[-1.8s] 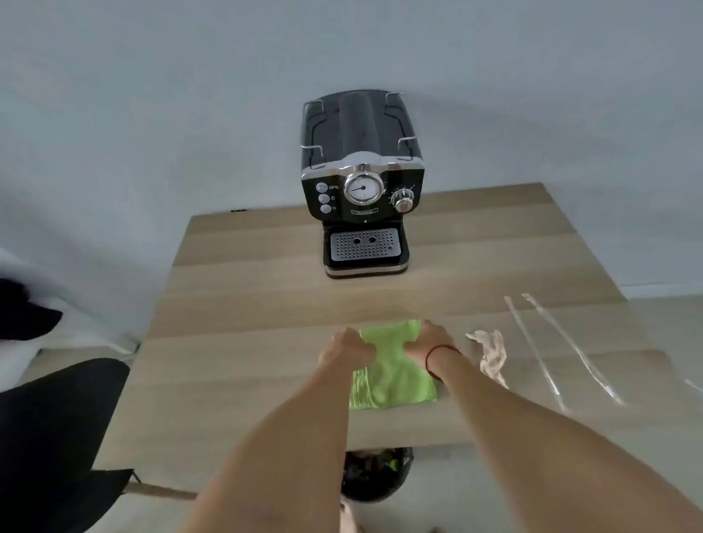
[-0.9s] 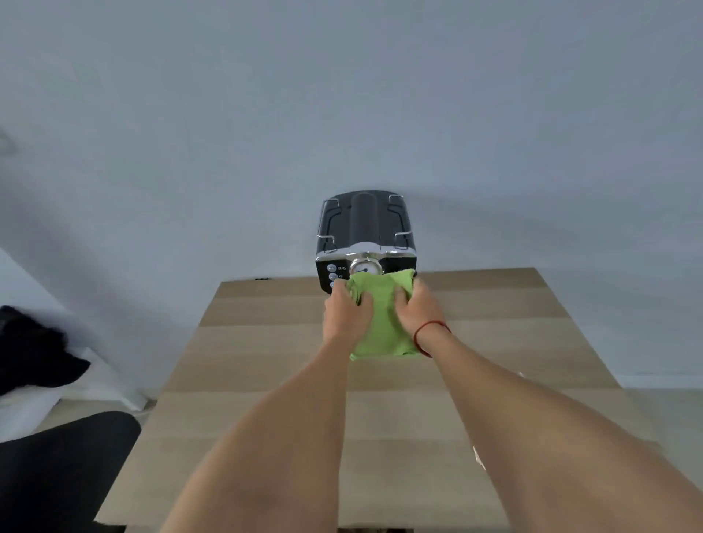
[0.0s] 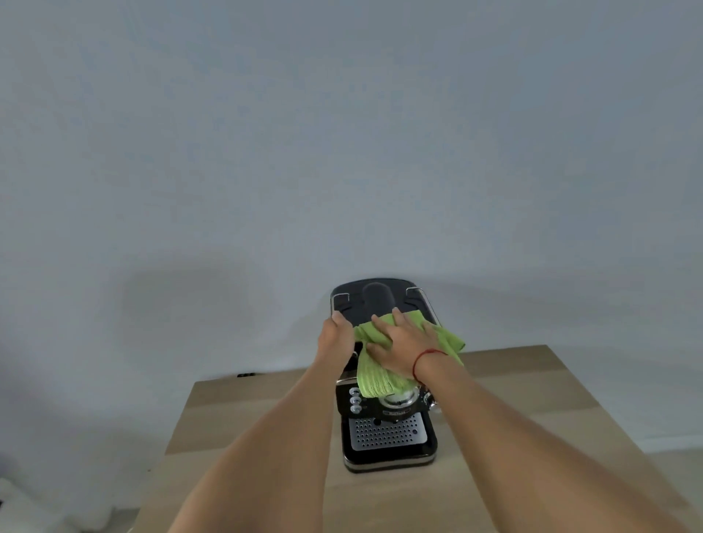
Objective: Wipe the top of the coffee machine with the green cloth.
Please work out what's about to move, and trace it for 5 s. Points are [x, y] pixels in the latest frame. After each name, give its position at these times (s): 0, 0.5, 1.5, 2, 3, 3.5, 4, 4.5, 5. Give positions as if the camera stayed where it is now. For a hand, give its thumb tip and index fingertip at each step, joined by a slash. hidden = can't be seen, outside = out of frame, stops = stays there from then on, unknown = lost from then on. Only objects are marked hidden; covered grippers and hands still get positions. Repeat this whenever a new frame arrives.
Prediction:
green cloth: [400, 349] [392, 347] [389, 306] [387, 295] [370, 316] [373, 320] [375, 320] [378, 307] [373, 306]
left hand: [333, 315]/[339, 324] [327, 329]/[317, 325] [331, 304]/[331, 314] [324, 308]/[332, 322] [312, 310]/[317, 317] [317, 316]/[322, 326] [321, 314]/[332, 324] [324, 303]/[323, 319] [321, 304]/[319, 320]
right hand: [366, 345]/[371, 315] [370, 344]/[356, 329] [368, 296]/[365, 291] [393, 279]/[386, 274] [349, 327]/[330, 330] [352, 331]/[328, 329] [351, 329]/[330, 327] [356, 311]/[344, 300] [346, 312]/[336, 299]

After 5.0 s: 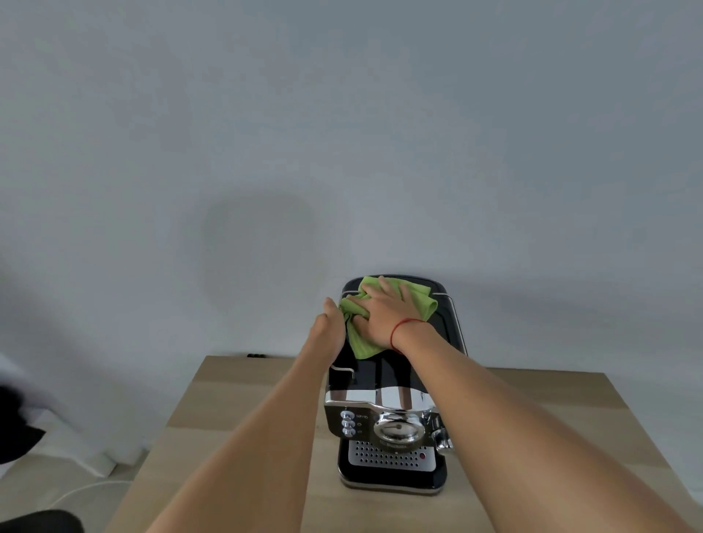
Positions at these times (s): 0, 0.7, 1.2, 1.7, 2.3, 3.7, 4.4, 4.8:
green cloth: [387, 311] [386, 295] [379, 294] [384, 291] [400, 321] [407, 359] [407, 361] [398, 364]
left hand: [327, 300]/[326, 316] [329, 297]/[326, 314] [332, 296]/[331, 315] [341, 303]/[339, 323] [344, 303]/[336, 324] [342, 305]/[335, 321] [339, 326]/[329, 322] [339, 328]/[335, 332]
right hand: [353, 315]/[346, 296] [376, 294]/[356, 286] [376, 294]/[351, 280] [377, 293]/[359, 285] [377, 323]/[365, 309] [379, 341]/[368, 334] [371, 361]/[364, 347] [359, 362]/[349, 339]

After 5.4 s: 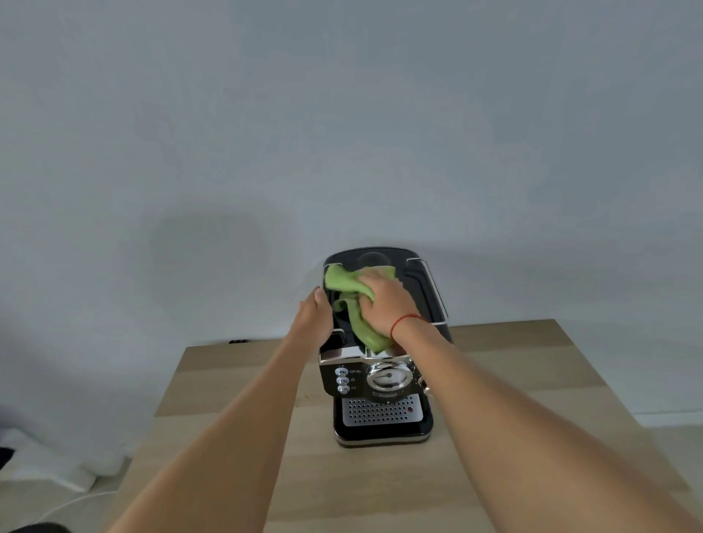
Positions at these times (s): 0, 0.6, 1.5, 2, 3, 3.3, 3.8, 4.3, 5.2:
green cloth: [361, 301] [370, 318] [334, 354] [313, 363] [349, 337] [354, 332] [350, 295] [369, 304] [388, 257]
left hand: [317, 295]/[334, 310] [300, 292]/[292, 293] [325, 310]/[324, 322] [326, 305]/[326, 320] [324, 303]/[327, 318] [322, 306]/[324, 318] [315, 290]/[329, 295] [323, 285]/[315, 279] [357, 235]/[373, 264]
right hand: [362, 293]/[352, 281] [373, 304]/[336, 283] [340, 377]/[321, 357] [316, 382]/[299, 360] [367, 324]/[330, 322] [367, 324]/[327, 320] [355, 306]/[330, 306] [360, 267]/[361, 250] [385, 258]/[384, 250]

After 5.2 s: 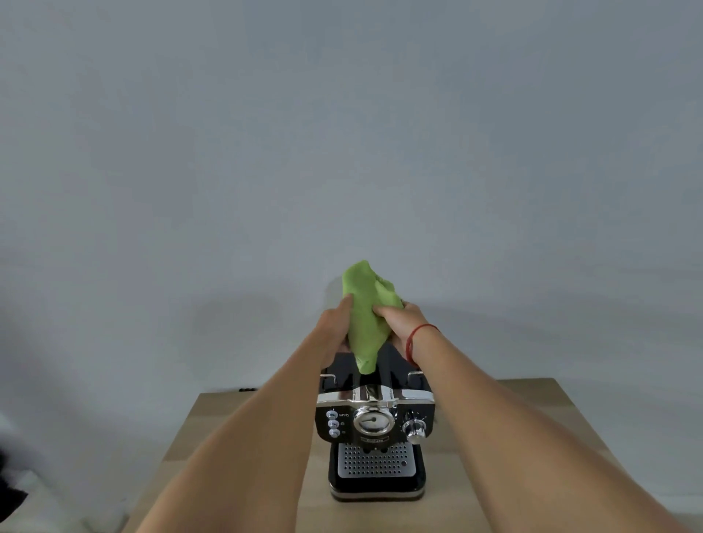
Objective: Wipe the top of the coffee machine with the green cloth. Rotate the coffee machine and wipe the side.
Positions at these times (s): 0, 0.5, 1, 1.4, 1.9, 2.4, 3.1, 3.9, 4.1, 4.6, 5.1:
green cloth: [369, 312] [373, 334] [363, 393] [359, 527] outside outside stops
black and chrome coffee machine: [376, 400] [376, 400] [376, 400] [376, 400] [376, 400] [373, 402] [373, 396] [394, 392] [390, 389] [390, 389] [391, 383]
left hand: [348, 293]/[362, 318] [375, 320]/[334, 309] [364, 370]/[347, 364] [351, 513]/[319, 485] outside [333, 401]/[317, 395] [327, 387]/[330, 393] [359, 368]/[321, 365] [339, 354]/[320, 353] [347, 348]/[326, 345] [343, 355]/[326, 343]
right hand: [370, 313]/[370, 306] [384, 310]/[392, 323] [376, 365]/[378, 372] [378, 510]/[377, 509] outside [438, 378]/[430, 394] [426, 363]/[426, 365] [445, 344]/[443, 346] [433, 349]/[428, 351] [429, 354]/[455, 342] [420, 351]/[430, 336]

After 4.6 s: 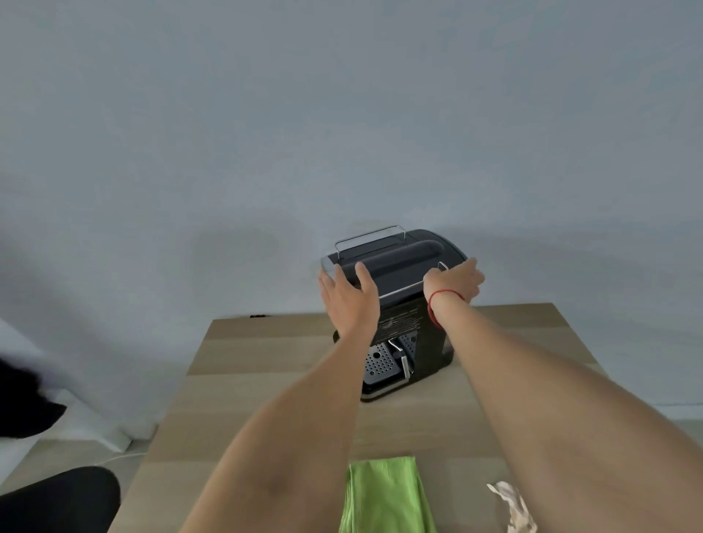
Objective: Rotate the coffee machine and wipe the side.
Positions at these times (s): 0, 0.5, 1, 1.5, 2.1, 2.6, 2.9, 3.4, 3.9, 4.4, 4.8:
green cloth: [386, 498] [386, 498] [386, 498] [386, 498] [381, 513] [385, 381] [416, 308] [500, 257] [438, 282] [434, 297] [430, 303]
black and chrome coffee machine: [398, 309] [398, 303] [379, 290] [373, 286] stops
left hand: [358, 266]/[336, 265] [354, 274]/[336, 264] [333, 249]/[321, 248] [329, 283]/[303, 277] [366, 510]/[334, 492] [371, 366]/[374, 367] [404, 291]/[404, 286] [414, 214]/[409, 218] [426, 232]/[411, 229] [423, 235]/[407, 226] [421, 235]/[410, 221]
right hand: [439, 272]/[465, 261] [430, 269]/[440, 256] [387, 260]/[404, 264] [401, 301]/[420, 288] [396, 512]/[422, 487] [399, 370]/[399, 365] [419, 294]/[425, 288] [500, 239]/[499, 245] [459, 249]/[436, 263] [443, 267]/[427, 280] [441, 272]/[424, 287]

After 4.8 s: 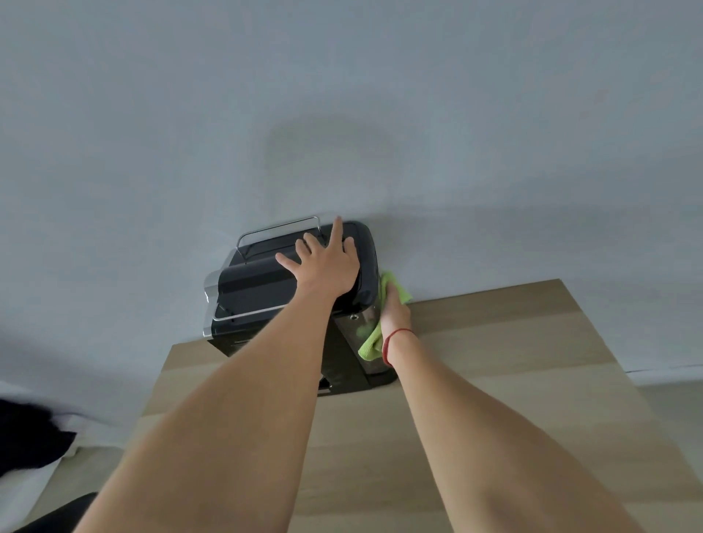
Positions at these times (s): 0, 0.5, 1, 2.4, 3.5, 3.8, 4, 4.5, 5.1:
green cloth: [380, 318] [374, 291] [387, 334] [373, 333] [375, 266] [378, 290] [380, 326] [365, 298] [358, 337]
left hand: [345, 240]/[335, 219] [343, 239]/[336, 225] [359, 214]/[348, 197] [357, 228]/[358, 226] [359, 227]/[359, 224] [358, 225]/[358, 224] [359, 226]/[359, 224] [356, 235]/[360, 236] [357, 238]/[353, 224]
right hand: [386, 280]/[370, 298] [384, 252]/[375, 270] [393, 299]/[390, 317] [390, 297]/[370, 317] [375, 244]/[366, 259] [382, 266]/[370, 284] [391, 299]/[373, 314] [383, 254]/[374, 269] [393, 305]/[379, 313]

